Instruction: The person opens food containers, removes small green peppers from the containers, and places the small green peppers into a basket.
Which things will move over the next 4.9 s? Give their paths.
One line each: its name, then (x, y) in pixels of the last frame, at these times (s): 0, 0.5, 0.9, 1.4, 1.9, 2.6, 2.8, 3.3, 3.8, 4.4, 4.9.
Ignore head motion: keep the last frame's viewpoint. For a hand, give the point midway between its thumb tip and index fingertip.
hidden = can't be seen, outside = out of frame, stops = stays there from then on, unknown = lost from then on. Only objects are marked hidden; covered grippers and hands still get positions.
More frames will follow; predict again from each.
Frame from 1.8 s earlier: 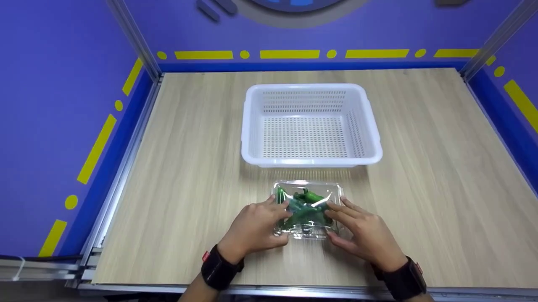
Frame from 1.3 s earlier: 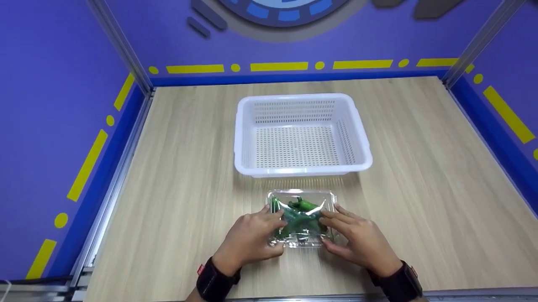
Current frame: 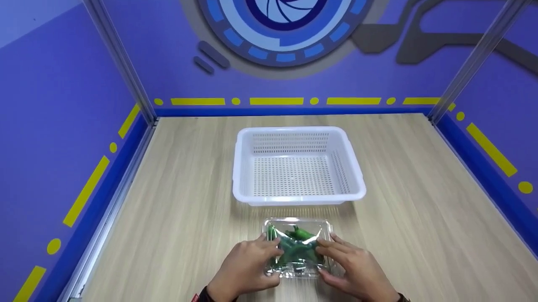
clear plastic clamshell container: (298, 247) (299, 247) (299, 248) (297, 248) (298, 247) (300, 247) (300, 247) (302, 253) (306, 257) stops
small green pepper with thin stem: hidden hidden hidden hidden hidden hidden hidden hidden (297, 276) (289, 272) (288, 269)
left hand: (282, 265) (283, 263) (284, 260) (279, 239) (287, 269) (293, 279) (290, 278) (279, 277) (271, 266) (269, 252) (269, 248)
right hand: (321, 263) (321, 263) (322, 261) (324, 245) (328, 230) (331, 221) (333, 220) (346, 221) (367, 236) (380, 255) (378, 264)

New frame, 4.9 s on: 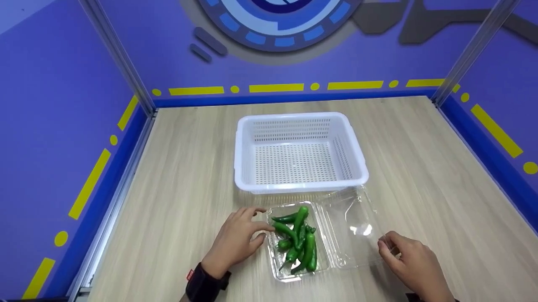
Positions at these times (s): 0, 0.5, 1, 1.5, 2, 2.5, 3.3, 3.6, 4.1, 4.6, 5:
left hand: (273, 235) (274, 231) (275, 230) (275, 232) (274, 199) (274, 187) (269, 195) stops
right hand: (381, 248) (382, 255) (376, 255) (361, 239) (304, 250) (298, 253) (298, 255) (295, 257) (293, 254) stops

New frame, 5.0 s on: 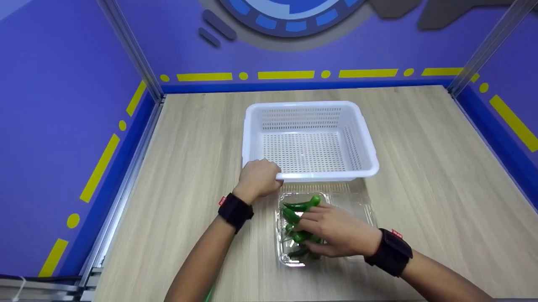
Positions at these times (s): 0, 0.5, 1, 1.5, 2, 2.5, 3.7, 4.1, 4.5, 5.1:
small green pepper with thin stem: (303, 237) (305, 229) (310, 212) (313, 197) (317, 185) (322, 175) (328, 154) (329, 148) (327, 145) (328, 141)
right hand: (303, 241) (306, 232) (311, 215) (313, 202) (318, 190) (322, 181) (328, 159) (330, 154) (327, 151) (328, 146)

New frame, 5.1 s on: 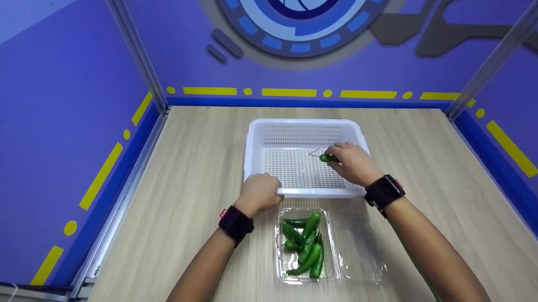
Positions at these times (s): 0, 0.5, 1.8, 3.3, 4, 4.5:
small green pepper with thin stem: (329, 158) (330, 156) (324, 148) stops
right hand: (329, 163) (330, 161) (324, 152) stops

